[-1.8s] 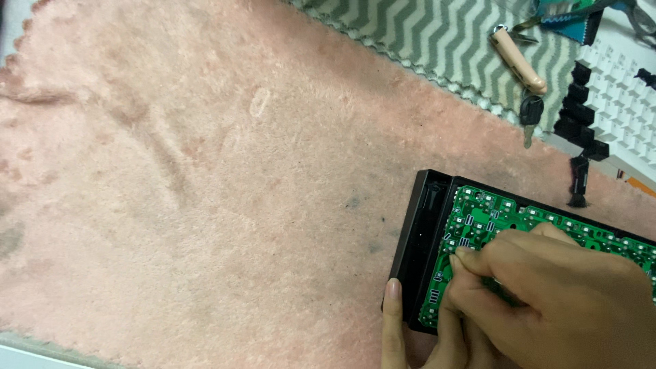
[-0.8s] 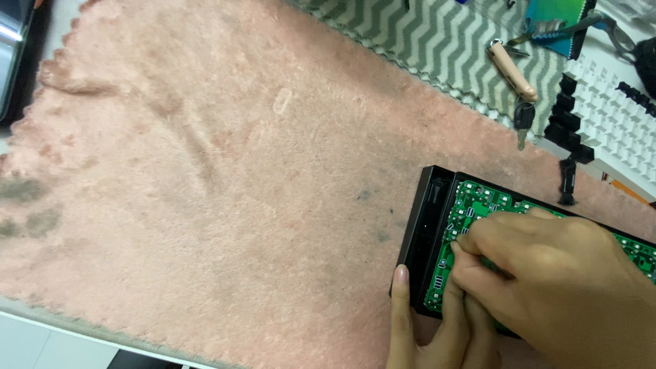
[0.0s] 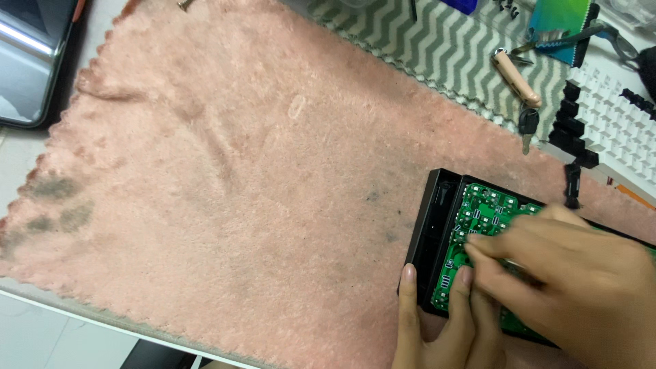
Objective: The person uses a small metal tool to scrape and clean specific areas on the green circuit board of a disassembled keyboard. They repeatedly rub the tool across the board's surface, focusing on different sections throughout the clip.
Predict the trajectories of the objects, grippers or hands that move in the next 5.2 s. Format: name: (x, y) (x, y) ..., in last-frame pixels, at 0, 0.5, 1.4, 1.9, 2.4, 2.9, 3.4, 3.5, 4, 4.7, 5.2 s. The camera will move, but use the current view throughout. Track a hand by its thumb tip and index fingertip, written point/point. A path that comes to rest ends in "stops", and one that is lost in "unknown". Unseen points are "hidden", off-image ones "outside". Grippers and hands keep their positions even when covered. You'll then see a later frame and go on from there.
small metal precision screwdriver: (509, 269) (528, 273) (497, 277) (504, 271) (497, 276) (500, 272) (492, 272) (494, 270) (501, 278) (493, 288) (481, 298)
left hand: (490, 301)/(490, 278) (502, 297)/(493, 288) (482, 287)/(484, 277) (481, 285)/(480, 278) (487, 287)/(482, 278) (485, 286)/(488, 281) (498, 271)/(475, 264) (479, 269)/(486, 272) (479, 273)/(489, 280) (472, 282)/(482, 282) (477, 280)/(483, 282)
right hand: (465, 248)/(486, 265) (490, 262)/(487, 257) (474, 266)/(461, 260) (488, 264)/(473, 263) (473, 268)/(466, 261) (479, 263)/(471, 253) (467, 265)/(458, 255) (468, 264)/(461, 256) (484, 261)/(471, 255) (476, 284)/(458, 257) (495, 289)/(474, 259)

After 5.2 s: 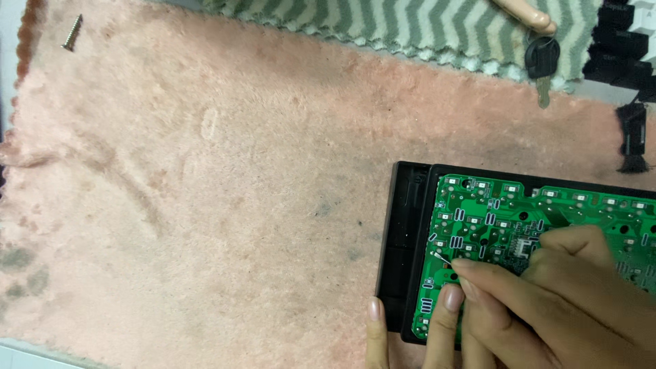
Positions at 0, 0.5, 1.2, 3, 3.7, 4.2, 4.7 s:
left hand: (487, 282)/(489, 289) (476, 281)/(485, 290) (480, 285)/(484, 287) (503, 306)/(503, 295) (503, 305)/(504, 297) (504, 305)/(500, 294) (495, 295)/(488, 289)
right hand: (520, 289)/(485, 253) (470, 293)/(448, 265) (476, 304)/(452, 264) (455, 283)/(488, 290) (492, 313)/(504, 317) (487, 309)/(494, 316) (508, 291)/(476, 272)

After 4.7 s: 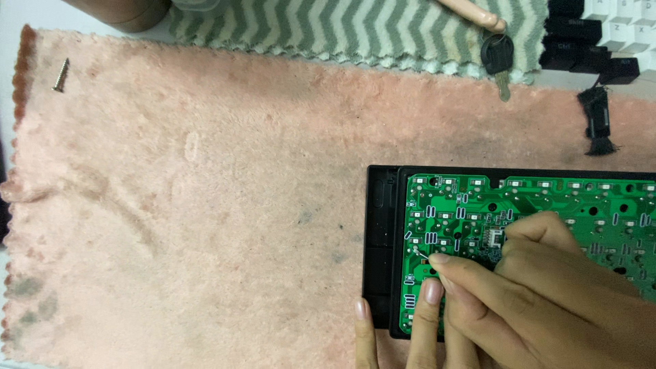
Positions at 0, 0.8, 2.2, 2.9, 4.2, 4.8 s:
small metal precision screwdriver: (474, 294) (480, 291) (507, 219) (499, 230) (505, 240) (499, 231)
left hand: (477, 291)/(469, 285) (477, 289)/(466, 279) outside/(442, 363) (462, 212)/(483, 213) (406, 209)/(470, 212) (411, 208)/(476, 201)
right hand: (485, 286)/(458, 270) (504, 247)/(466, 273) (460, 236)/(508, 210) (443, 243)/(480, 226) (457, 240)/(481, 235) (442, 242)/(466, 233)

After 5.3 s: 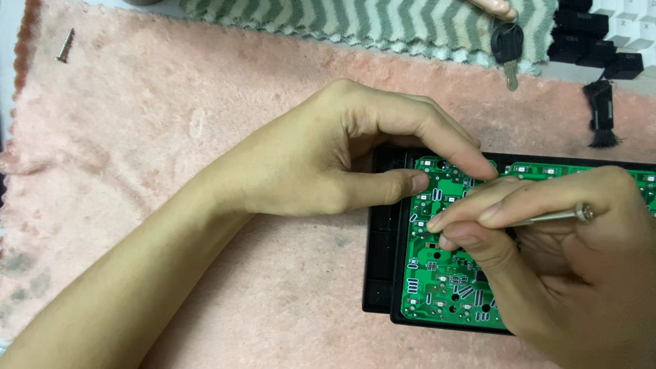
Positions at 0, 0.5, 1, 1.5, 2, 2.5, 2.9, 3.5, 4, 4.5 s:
small metal precision screwdriver: (515, 222) (504, 225) (504, 216) (500, 214) (493, 210) (499, 208) (547, 201) (561, 203) (520, 235) (512, 224)
left hand: (427, 190)/(487, 177) (423, 191)/(485, 183) (428, 194)/(488, 182) (431, 194)/(490, 182) (437, 195)/(491, 182) (419, 193)/(489, 176) (418, 247)/(506, 170) (403, 236)/(510, 107) (414, 203)/(486, 138) (413, 204)/(484, 145)
right hand: (465, 229)/(497, 215) (455, 226)/(493, 211) (449, 216)/(491, 208) (447, 225)/(481, 212) (448, 224)/(476, 215) (456, 216)/(494, 214) (511, 204)/(547, 197) (518, 201)/(555, 199) (468, 221)/(509, 220) (464, 217)/(510, 212)

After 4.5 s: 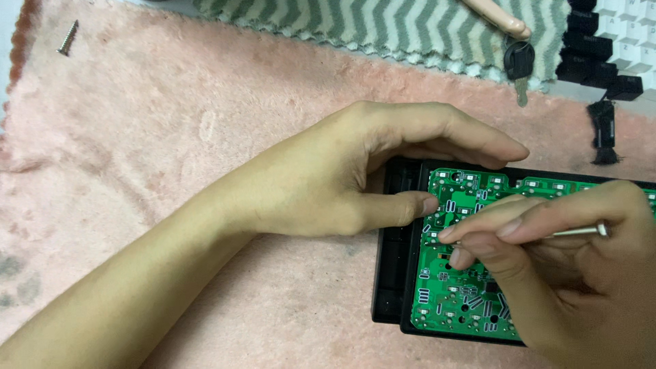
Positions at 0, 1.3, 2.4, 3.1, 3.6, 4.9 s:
small metal precision screwdriver: (529, 238) (527, 231) (517, 298) (493, 291) (495, 300) (578, 242)
left hand: (433, 216)/(510, 161) (438, 217)/(511, 162) (444, 208)/(517, 162) (438, 211)/(515, 162) (438, 210)/(515, 160) (433, 208)/(510, 167)
right hand: (480, 230)/(528, 226) (468, 224)/(467, 240) (493, 284)/(483, 253) (468, 273)/(452, 262) (470, 281)/(453, 268) (626, 241)/(538, 245)

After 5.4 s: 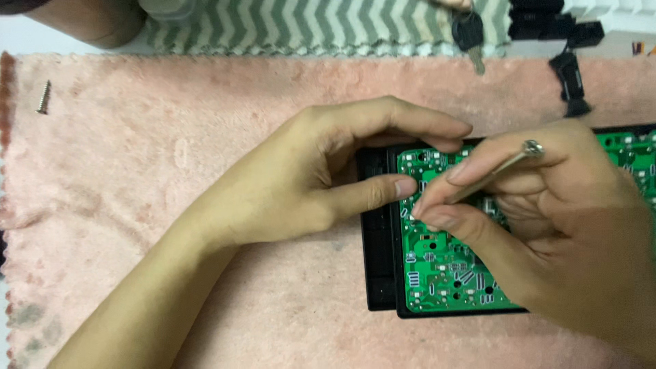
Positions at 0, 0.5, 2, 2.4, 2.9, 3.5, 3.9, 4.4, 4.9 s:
small metal precision screwdriver: (480, 183) (477, 194) (479, 194) (481, 194) (479, 194) (481, 194) (483, 199) (500, 230) (506, 218)
left hand: (419, 196)/(462, 135) (420, 196)/(460, 137) (417, 195)/(459, 139) (417, 195)/(457, 139) (418, 195)/(460, 139) (418, 197)/(458, 141) (418, 196)/(458, 143) (410, 195)/(454, 143) (408, 194)/(452, 144)
right hand: (438, 211)/(457, 184) (424, 210)/(460, 187) (430, 208)/(461, 191) (433, 211)/(463, 195) (421, 210)/(454, 192) (424, 213)/(457, 197) (426, 217)/(458, 201) (430, 235)/(462, 228) (445, 227)/(479, 217)

